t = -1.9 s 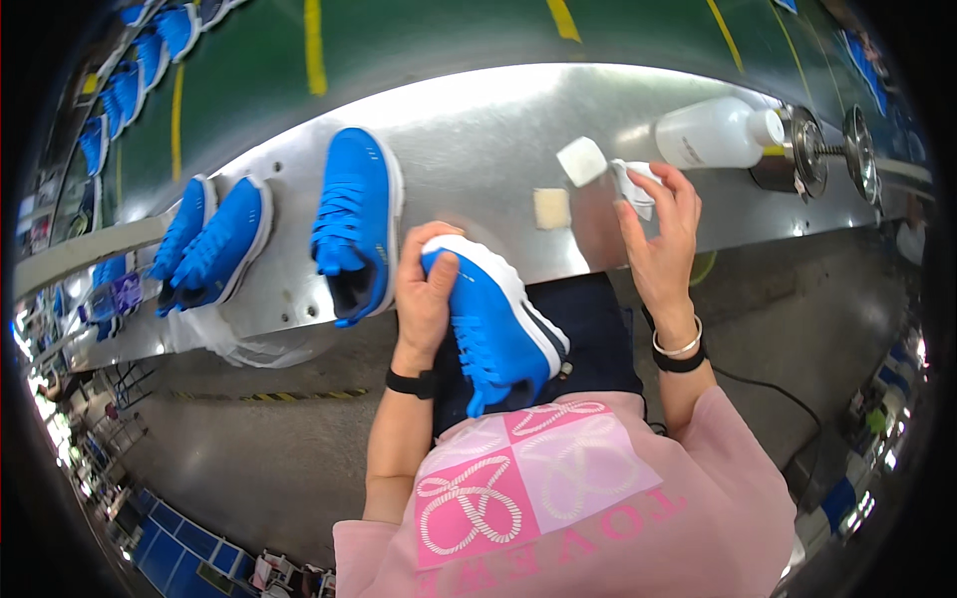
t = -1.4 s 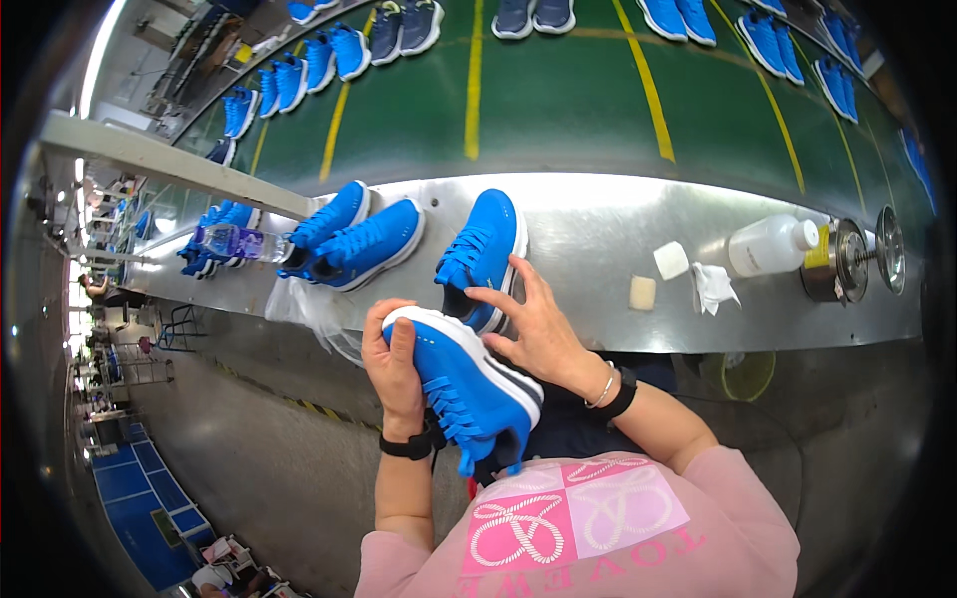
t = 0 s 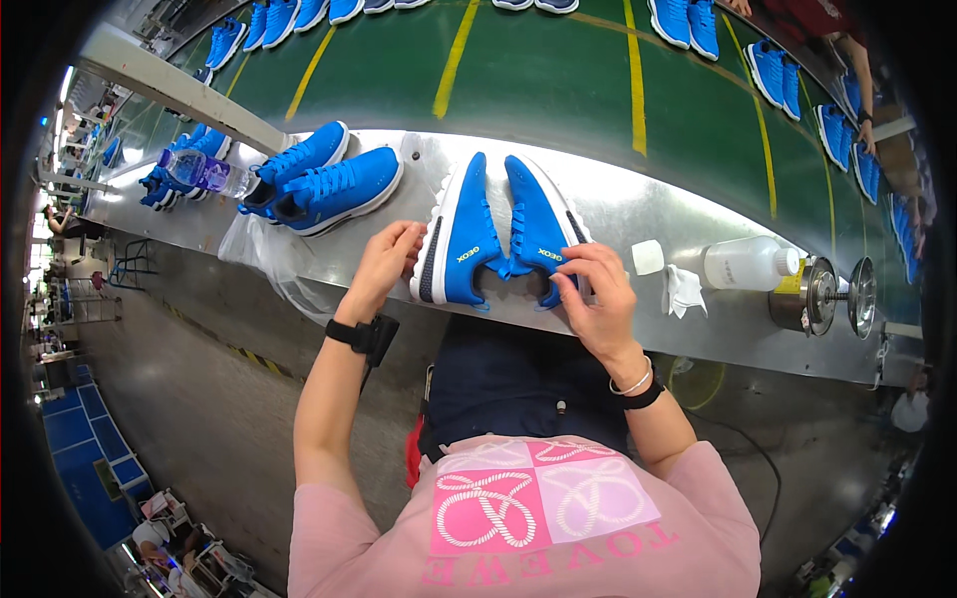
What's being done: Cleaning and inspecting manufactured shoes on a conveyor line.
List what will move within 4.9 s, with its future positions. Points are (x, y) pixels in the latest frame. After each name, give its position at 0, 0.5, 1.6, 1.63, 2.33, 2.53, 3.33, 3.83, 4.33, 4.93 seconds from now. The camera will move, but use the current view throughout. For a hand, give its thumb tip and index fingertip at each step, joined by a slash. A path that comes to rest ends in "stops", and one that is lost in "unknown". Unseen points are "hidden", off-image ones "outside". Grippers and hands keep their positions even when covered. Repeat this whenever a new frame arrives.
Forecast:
bright blue sneaker with white sole: (461, 239) (462, 240) (433, 232) stops
bright blue sneaker with white sole: (544, 227) (547, 233) (539, 254) (538, 258) (516, 345) (516, 346) (530, 344) (534, 335) (542, 328) (540, 338)
white cleaning cloth: (682, 292) (682, 292) (682, 292) (682, 292) (676, 276) (669, 275) hidden hidden hidden hidden
translucent white plastic bottle: (746, 265) (746, 265) (746, 265) (746, 265) (746, 265) (746, 265) (746, 265) (742, 257) (775, 230) (756, 261)
left hand: (416, 224)/(429, 231) (416, 224)/(432, 223) (378, 227)/(381, 212) (366, 223)/(363, 204) (520, 301)/(496, 261) (524, 306)/(499, 267) (538, 309)/(506, 268) (536, 301)/(500, 261) (543, 298)/(513, 257) (540, 303)/(512, 263)
right hand: (559, 279)/(566, 272) (593, 238)/(595, 220) (596, 242)/(570, 225) (596, 246)/(571, 228) (676, 282)/(680, 271) (670, 287)/(674, 280) (796, 273)/(802, 262) (778, 255)/(796, 250) (776, 282)/(785, 256) (791, 265)/(809, 263)

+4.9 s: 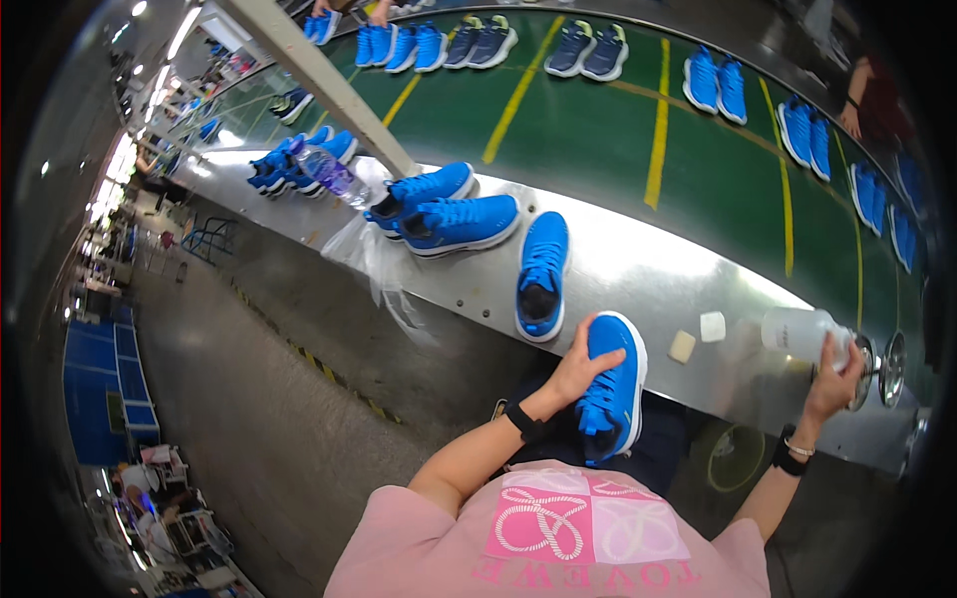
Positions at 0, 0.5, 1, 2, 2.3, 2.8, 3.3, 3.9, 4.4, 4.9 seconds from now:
white cleaning cloth: hidden (835, 327) (642, 348) (641, 356) (640, 363) (639, 343) (662, 376) (682, 379) (639, 423) (641, 395)
left hand: (620, 351)/(598, 316) (610, 350)/(594, 315) (611, 353)/(591, 317) (620, 356)/(593, 316) (619, 358)/(591, 317) (617, 356)/(590, 317) (609, 344)/(589, 311) (605, 339)/(600, 319) (620, 353)/(610, 326) (616, 350)/(610, 320)
right hand: (833, 339)/(849, 338) (837, 335)/(839, 327) (642, 365)/(646, 353) (640, 367)/(646, 358) (640, 377)/(645, 366) (639, 352)/(643, 344) (661, 383)/(663, 376) (684, 384)/(686, 377) (638, 431)/(642, 426) (639, 404)/(645, 399)

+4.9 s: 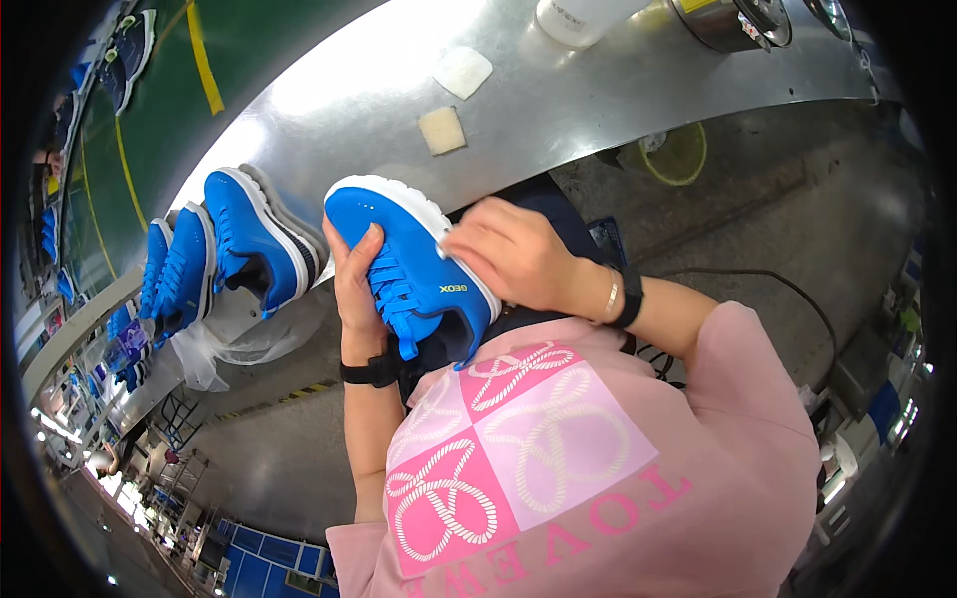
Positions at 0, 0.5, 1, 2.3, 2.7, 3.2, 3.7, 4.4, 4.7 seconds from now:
bright blue sneaker with white sole: (257, 236) (257, 236) (257, 236) (142, 124) (145, 135) stops
bright blue sneaker with white sole: (414, 269) (347, 226) (292, 186) (168, 88) (167, 100) stops
white cleaning cloth: (444, 248) (466, 129) (546, 93) stops
navy sneaker with lime trim: (136, 42) (136, 42) (136, 42) (136, 42) (136, 42) (134, 65) (107, 56) (279, 226) (299, 224)
navy sneaker with lime trim: (115, 76) (115, 76) (115, 76) (115, 76) (115, 76) (107, 89) hidden (342, 134) (337, 135)
left hand: (376, 227)/(356, 191) (319, 175)/(279, 143) (275, 253)/(229, 229) (181, 122)/(165, 113) (116, 86)/(117, 78) (136, 61)/(117, 61) unknown
right hand: (458, 253)/(457, 246) (483, 134)/(476, 128) (465, 156)/(448, 136) (392, 204)/(379, 198) (427, 226)/(422, 224) (441, 250)/(439, 239) (432, 219)/(432, 217) (418, 180)/(408, 164) (352, 171)/(357, 108)

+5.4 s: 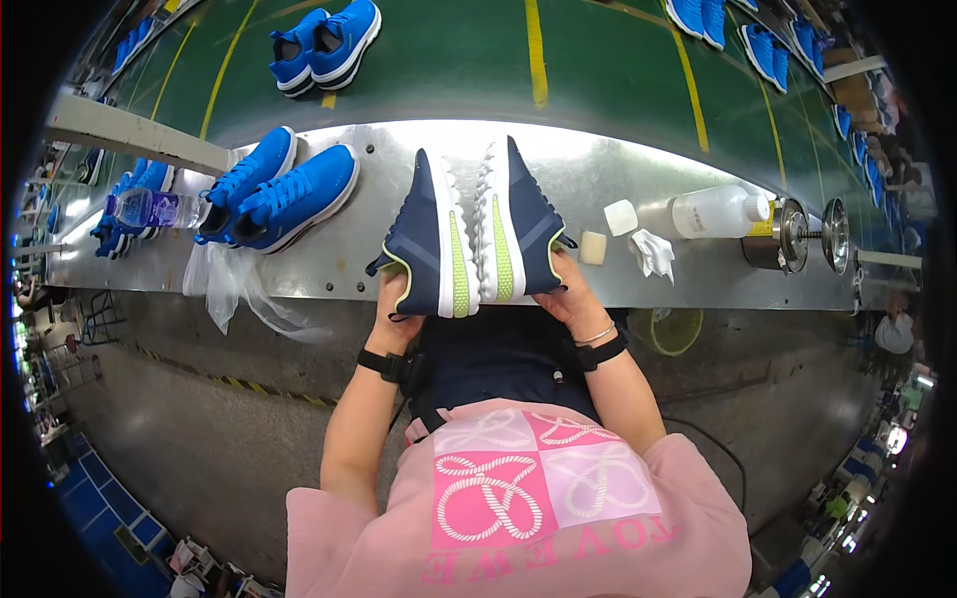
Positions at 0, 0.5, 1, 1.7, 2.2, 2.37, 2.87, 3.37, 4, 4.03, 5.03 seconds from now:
white cleaning cloth: (652, 254) (652, 254) (652, 254) (652, 254) (652, 254) (652, 254) (637, 237) (513, 266) (512, 275) (514, 262) (507, 291)
navy sneaker with lime trim: (431, 242) (423, 239) (420, 242) (408, 249) (393, 247) stops
navy sneaker with lime trim: (519, 224) (506, 230) (500, 234) (505, 244) (476, 319) (488, 327) (525, 335) (521, 339) (523, 341) (523, 339) (520, 334)
left hand: (415, 265)/(423, 241) (403, 263)/(414, 240) (395, 262)/(413, 241) (385, 281)/(397, 253) (490, 339)/(406, 243) (506, 327)/(443, 243) (535, 317)/(501, 248) (539, 320)/(505, 250) (544, 321)/(505, 249) (542, 321)/(504, 250) (536, 325)/(503, 250)
right hand: (537, 247)/(515, 233) (526, 251)/(507, 239) (521, 259)/(501, 242) (531, 277)/(511, 258) (509, 345)/(489, 288) (545, 345)/(525, 313) (638, 244)/(642, 231) (529, 275)/(527, 264) (528, 288)/(528, 281) (528, 279)/(529, 272) (522, 292)/(523, 285)

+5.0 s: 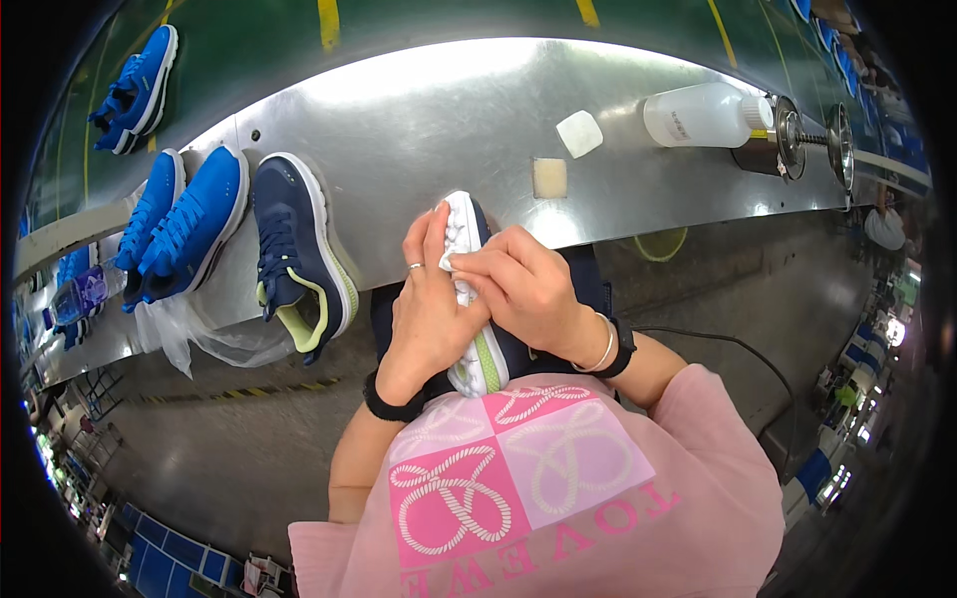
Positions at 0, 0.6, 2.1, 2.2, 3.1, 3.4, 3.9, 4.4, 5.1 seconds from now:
white cleaning cloth: (447, 262) (441, 201) (433, 208) (429, 204) (457, 223) (457, 210) (453, 230) (449, 275) (438, 213)
right hand: (465, 261)/(463, 254) (460, 221)/(460, 213) (450, 231)/(451, 222) (448, 215)/(449, 204) (474, 228)/(470, 217) (472, 223)/(468, 213) (470, 237)/(470, 227) (467, 275)/(466, 271) (456, 222)/(459, 214)

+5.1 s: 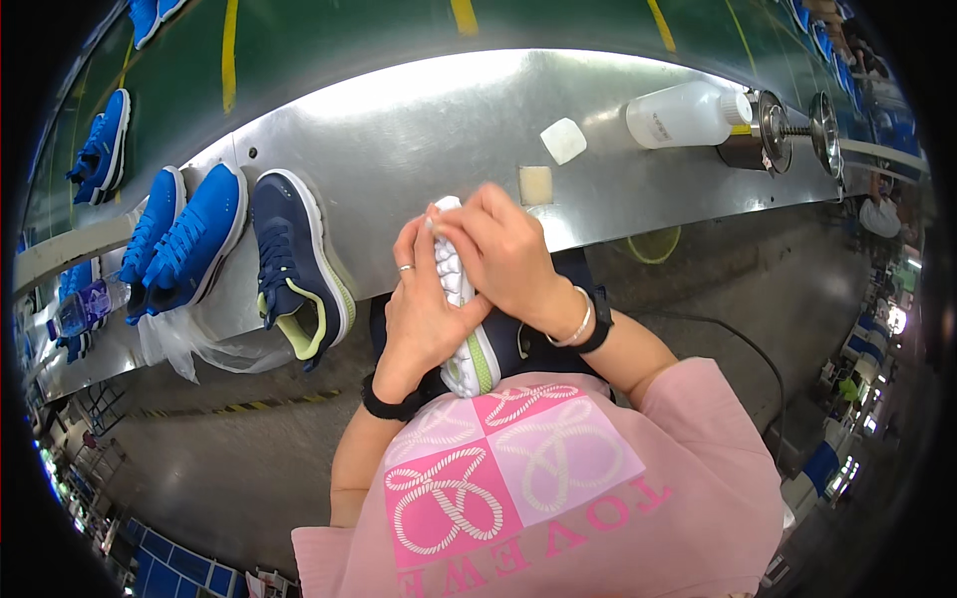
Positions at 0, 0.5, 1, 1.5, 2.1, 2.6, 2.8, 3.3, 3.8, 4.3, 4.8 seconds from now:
white cleaning cloth: (431, 221) (535, 212) (610, 162) stops
navy sneaker with lime trim: (299, 266) (299, 266) (299, 266) (295, 262) (310, 254) (315, 247) (306, 233) (304, 227) (308, 232) (309, 235) (303, 225)
navy sneaker with lime trim: (470, 303) (463, 290) (465, 212) (367, 246) (354, 251) (364, 237) (343, 226) (347, 202) (348, 210) stops
left hand: (483, 292)/(428, 212) (481, 285)/(417, 201) (388, 253)/(377, 221) (283, 320)/(258, 301) (220, 350)/(211, 336) (322, 311)/(290, 269) (293, 307)/(277, 260) (301, 280)/(275, 257) (278, 274)/(276, 259) (264, 271)/(269, 253) (339, 269)/(282, 235)
right hand: (448, 229)/(451, 222) (543, 207)/(541, 196) (552, 211)/(565, 168) (510, 227)/(507, 178) (427, 278)/(422, 204) (422, 260)/(410, 199) (419, 229)/(402, 180) (397, 229)/(404, 179) (399, 238)/(380, 207) (430, 184)/(413, 172) (401, 249)/(382, 194)

